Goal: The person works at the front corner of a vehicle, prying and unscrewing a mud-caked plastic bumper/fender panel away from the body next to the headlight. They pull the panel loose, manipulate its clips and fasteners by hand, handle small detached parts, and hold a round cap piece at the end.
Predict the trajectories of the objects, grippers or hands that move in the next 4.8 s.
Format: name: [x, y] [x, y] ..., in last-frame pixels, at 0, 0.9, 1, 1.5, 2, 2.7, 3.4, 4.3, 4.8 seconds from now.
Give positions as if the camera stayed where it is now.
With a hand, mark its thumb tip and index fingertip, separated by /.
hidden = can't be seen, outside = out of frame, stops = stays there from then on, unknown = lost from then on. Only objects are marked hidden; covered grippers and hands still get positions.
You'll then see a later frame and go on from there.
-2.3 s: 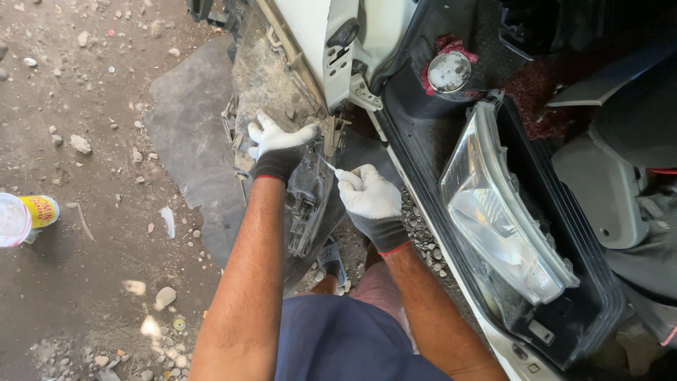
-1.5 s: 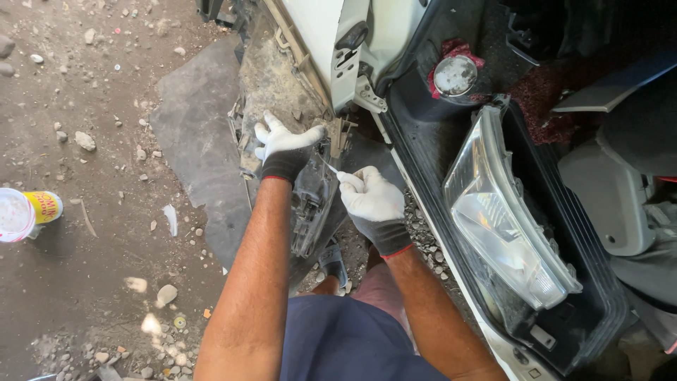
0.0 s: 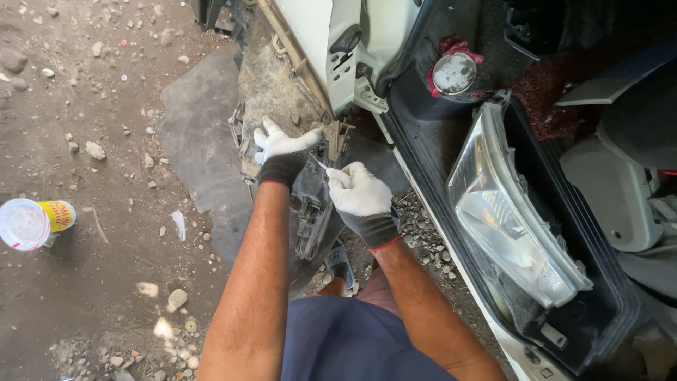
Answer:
mud-caked plastic headlight housing: [286, 111] [277, 113] [277, 110] [280, 111] [276, 112] [272, 116] [266, 106] [285, 102] [286, 96]
small white glue bottle with thin nozzle: [337, 176] [360, 176] [356, 176] [350, 179] [351, 179] [353, 187] [351, 193] [351, 99] [359, 86]
left hand: [322, 135]/[262, 117] [315, 131]/[252, 121] [313, 130]/[252, 121] [291, 138]/[246, 126] [296, 139]/[245, 127] [253, 125]/[248, 134] [218, 114]/[236, 136] [258, 152]/[262, 148] [259, 160]/[257, 142]
right hand: [330, 176]/[344, 181] [368, 179]/[352, 164] [366, 178]/[352, 165] [360, 179]/[351, 174] [360, 178]/[351, 175] [363, 186]/[353, 183] [355, 191]/[352, 193] [359, 92]/[344, 94] [360, 84]/[349, 85]

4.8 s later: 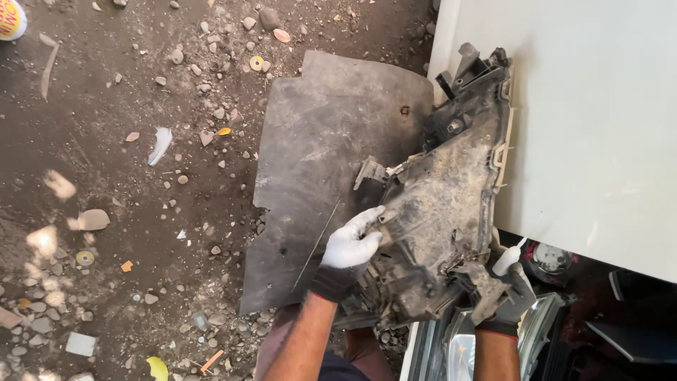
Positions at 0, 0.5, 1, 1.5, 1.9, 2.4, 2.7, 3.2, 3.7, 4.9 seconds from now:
mud-caked plastic headlight housing: [442, 203] [432, 205] [420, 203] stops
small white glue bottle with thin nozzle: [508, 259] [497, 257] [491, 263] [476, 317] [468, 359] [498, 337] [492, 330] [490, 329] [487, 329] [503, 342]
right hand: [516, 266]/[492, 242] [506, 262]/[491, 246] [502, 270]/[483, 252] [482, 325]/[480, 307] [486, 365]/[469, 348] [496, 341]/[500, 329] [488, 330]/[491, 322] [486, 325]/[490, 322] [485, 328]/[487, 323] [504, 355]/[497, 334]

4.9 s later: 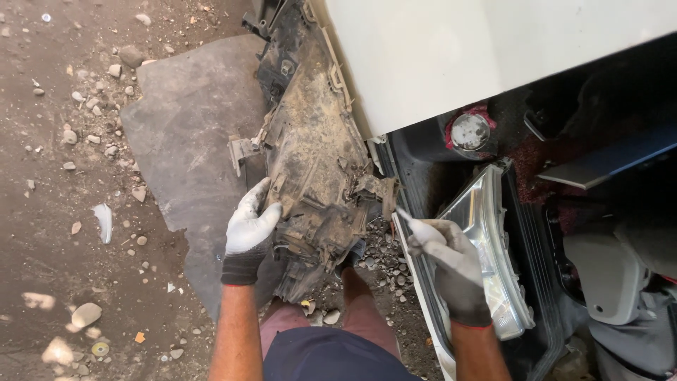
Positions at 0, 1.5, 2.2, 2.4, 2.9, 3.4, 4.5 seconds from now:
mud-caked plastic headlight housing: [314, 153] [306, 158] [305, 135] stops
round lid with white powder: [470, 131] [446, 132] [444, 140] [441, 143] [458, 155] [362, 186] [343, 180]
left hand: [278, 205]/[268, 180] [266, 209]/[250, 196] [237, 226]/[226, 215] [228, 237]/[219, 225] [265, 244]/[250, 227] [339, 205]/[334, 180] [336, 211]/[329, 193]
right hand: [427, 243]/[421, 227] [453, 103]/[454, 94] [467, 136]/[474, 148] [464, 140]/[466, 151] [480, 159]/[480, 165] [394, 174]/[409, 179] [368, 167]/[357, 149]

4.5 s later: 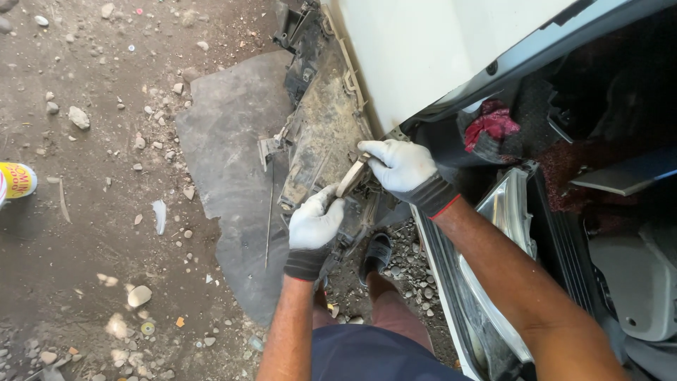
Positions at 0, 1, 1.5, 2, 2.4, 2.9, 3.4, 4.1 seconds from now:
round lid with white powder: [352, 176] [360, 178] [361, 188] [359, 190] [358, 186] [357, 182] [415, 184] [435, 203]
left hand: [341, 200]/[337, 185] [345, 207]/[342, 190] [346, 214]/[344, 198] [350, 216]/[345, 201] [355, 214]/[350, 200] [332, 212]/[319, 189] [340, 210]/[329, 183] [349, 204]/[345, 196]
right hand: [371, 160]/[362, 145] [371, 166]/[365, 154] [373, 172]/[363, 147] [382, 198]/[369, 167] [378, 194]/[363, 170] [375, 178]/[362, 164] [445, 193]/[437, 169] [463, 218]/[454, 195]

